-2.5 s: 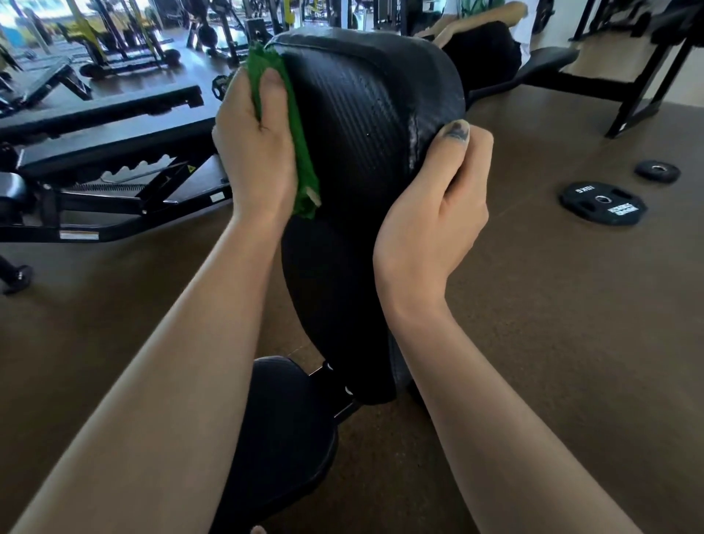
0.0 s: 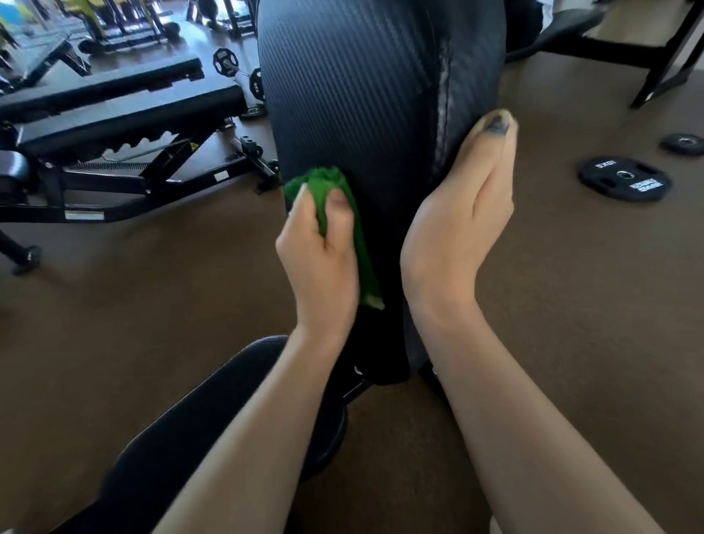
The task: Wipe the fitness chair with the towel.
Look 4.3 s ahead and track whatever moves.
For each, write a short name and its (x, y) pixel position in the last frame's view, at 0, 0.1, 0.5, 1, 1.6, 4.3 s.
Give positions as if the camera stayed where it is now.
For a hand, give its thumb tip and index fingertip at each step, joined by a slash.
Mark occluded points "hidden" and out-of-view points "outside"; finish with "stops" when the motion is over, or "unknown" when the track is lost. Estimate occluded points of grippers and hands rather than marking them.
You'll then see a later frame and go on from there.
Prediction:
green towel: hidden (336, 228) (347, 268) (338, 246) (346, 215) (358, 305)

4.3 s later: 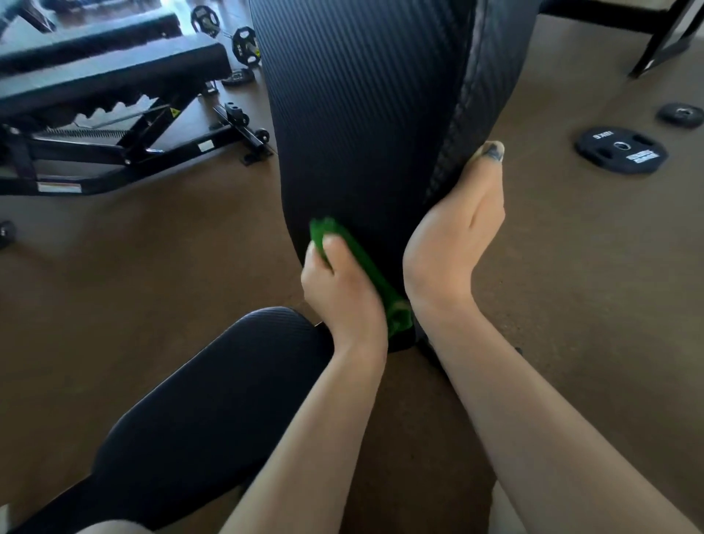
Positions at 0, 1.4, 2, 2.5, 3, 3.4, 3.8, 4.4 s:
green towel: (361, 270) (368, 146) (344, 180) (331, 257) (324, 298) (367, 352) (398, 357) hidden
left hand: (326, 243)/(347, 262) (347, 115)/(364, 150) (311, 148)/(330, 177) unknown
right hand: (465, 167)/(451, 164) (494, 150)/(464, 188) (492, 157)/(454, 186) unknown

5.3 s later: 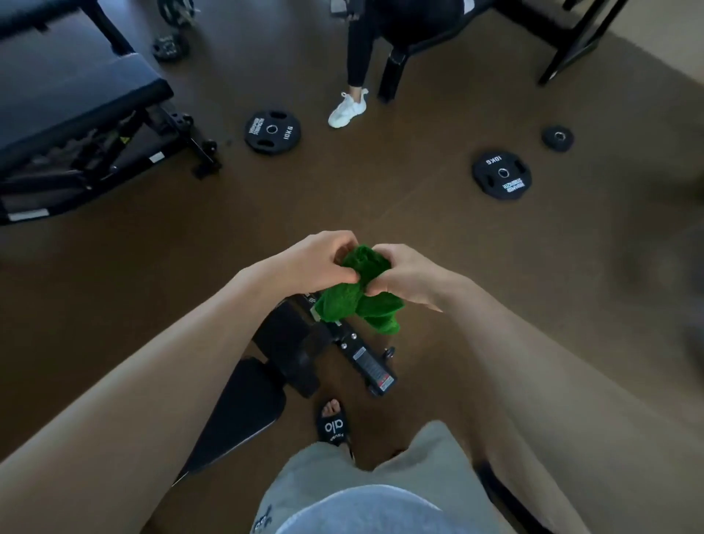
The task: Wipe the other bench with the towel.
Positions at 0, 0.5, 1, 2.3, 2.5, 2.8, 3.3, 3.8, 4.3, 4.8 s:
green towel: (361, 291) (390, 151) (352, 76) (124, 7) (118, 39) (133, 75) (132, 78) stops
left hand: (356, 275)/(358, 263) (382, 141)/(380, 132) (338, 60)/(337, 44) (94, 34)/(80, 36) (106, 76)/(91, 73) (110, 91)/(98, 86) stops
right hand: (368, 291)/(365, 277) (398, 150)/(394, 142) (349, 76)/(337, 70) outside (122, 41)/(114, 27) (124, 86)/(120, 74) stops

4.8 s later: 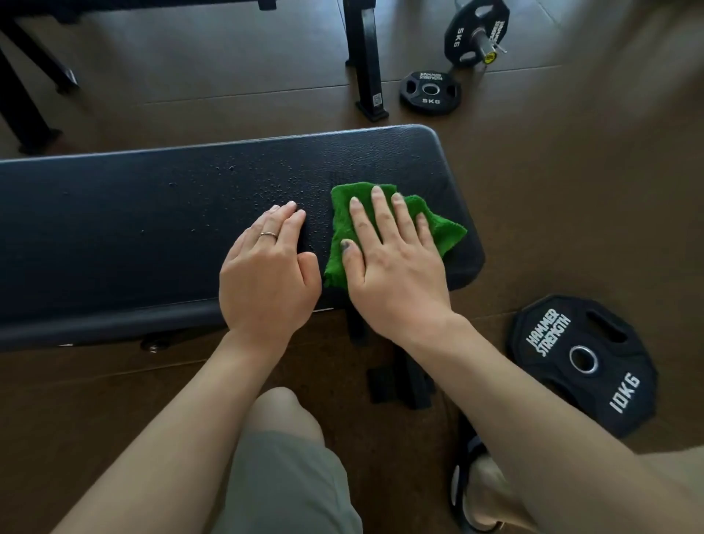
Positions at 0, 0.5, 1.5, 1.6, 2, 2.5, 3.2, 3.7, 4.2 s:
green towel: (385, 229) (403, 226) (432, 224) (431, 242) (435, 218) (427, 201) (384, 223) (420, 210) (408, 202)
right hand: (349, 239)/(359, 194) (369, 230)/(383, 188) (402, 226)/(415, 186) (404, 248)/(413, 204) (410, 216)/(420, 181) (401, 200)/(413, 166) (362, 220)/(363, 181) (401, 206)/(401, 172) (384, 198)/(386, 162)

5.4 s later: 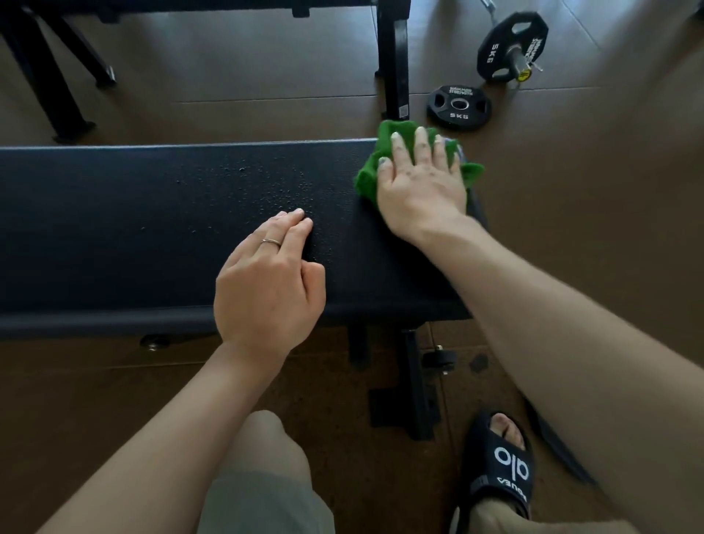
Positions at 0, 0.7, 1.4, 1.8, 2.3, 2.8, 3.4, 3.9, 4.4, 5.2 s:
green towel: (414, 165) (360, 194) (305, 272) (283, 233) (269, 208) (265, 185) (226, 165) (261, 162) (248, 223) (175, 264)
left hand: (300, 256)/(302, 221) (173, 212)/(178, 235) (189, 217)/(187, 230) (176, 216)/(187, 226) (169, 214)/(183, 228) (162, 214)/(181, 229) (161, 218)/(172, 230) (161, 213)/(178, 233) (55, 201)/(76, 221) (8, 197)/(49, 231)
right hand: (385, 159)/(398, 132) (329, 193)/(338, 161) (263, 290)/(275, 233) (239, 238)/(257, 194) (228, 211)/(239, 174) (228, 189)/(233, 155) (192, 167)/(194, 140) (225, 162)/(236, 133) (209, 225)/(233, 183) (132, 275)/(162, 223)

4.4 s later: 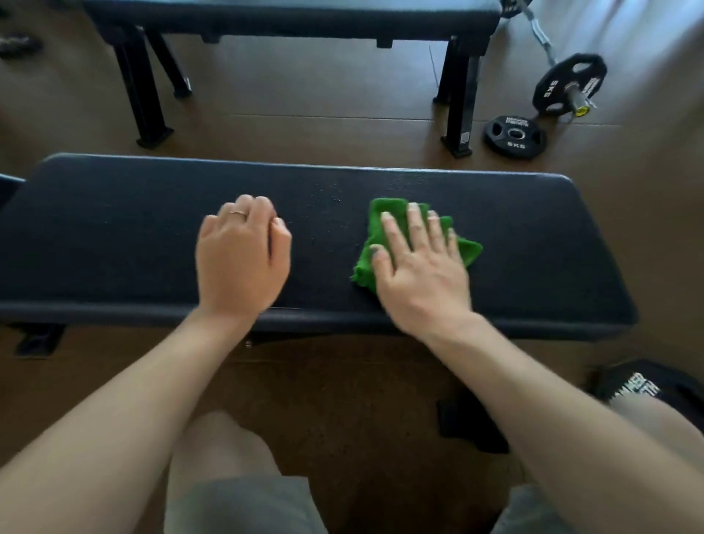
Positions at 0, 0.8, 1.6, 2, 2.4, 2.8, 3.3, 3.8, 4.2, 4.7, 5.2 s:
green towel: (407, 242) (351, 274) (379, 286) (324, 270) (315, 190) (284, 192) (316, 179) (342, 209) (407, 209) (316, 236) (231, 198)
left hand: (268, 214)/(269, 230) (235, 209)/(249, 237) (228, 206)/(248, 237) (222, 208)/(242, 236) (227, 208)/(245, 234) (219, 208)/(238, 236) (223, 209)/(238, 237) (223, 209)/(239, 238) (224, 210)/(240, 237) (88, 201)/(105, 227) (113, 203)/(128, 208)
right hand: (379, 242)/(391, 205) (322, 281)/(333, 237) (352, 321)/(358, 259) (296, 289)/(301, 234) (282, 194)/(293, 164) (256, 197)/(257, 169) (289, 181)/(300, 153) (313, 212)/(325, 176) (373, 212)/(389, 182) (287, 250)/(283, 210) (196, 205)/(204, 172)

